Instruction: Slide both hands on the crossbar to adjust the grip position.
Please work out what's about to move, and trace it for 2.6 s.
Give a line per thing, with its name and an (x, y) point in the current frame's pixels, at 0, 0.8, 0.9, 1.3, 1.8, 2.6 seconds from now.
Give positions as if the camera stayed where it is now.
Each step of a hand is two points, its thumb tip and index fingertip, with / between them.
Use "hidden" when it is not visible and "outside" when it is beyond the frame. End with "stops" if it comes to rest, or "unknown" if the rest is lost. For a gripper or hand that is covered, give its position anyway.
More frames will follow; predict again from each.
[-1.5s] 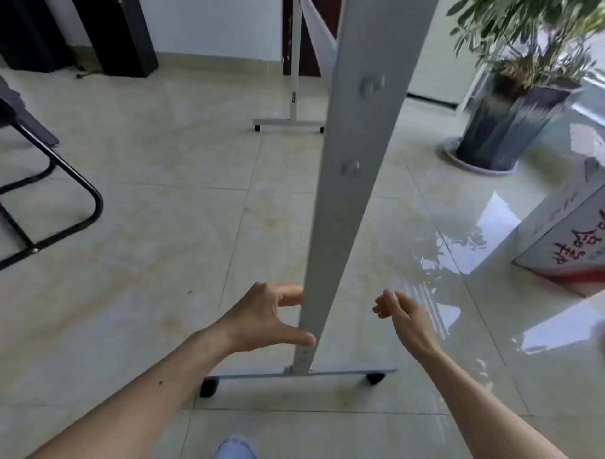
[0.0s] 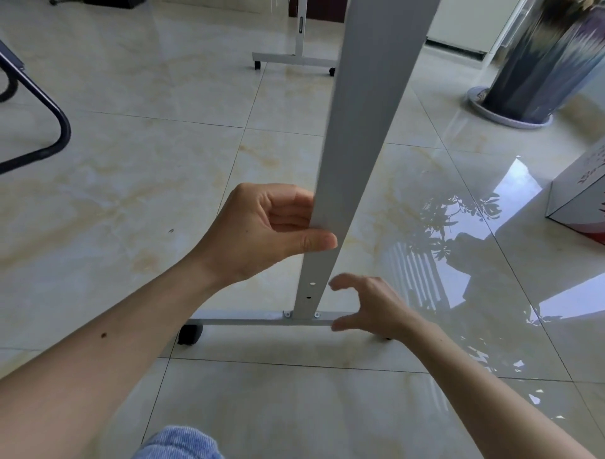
left hand: (338, 238)/(340, 205) (176, 347)/(182, 328) (178, 351)/(184, 327) (180, 345)/(189, 324) (183, 329)/(180, 326) (183, 323)/(178, 325)
right hand: (329, 327)/(328, 283) (309, 296)/(307, 285) (309, 297)/(307, 286) (308, 296)/(306, 283) (397, 326)/(393, 299) (401, 320)/(405, 326)

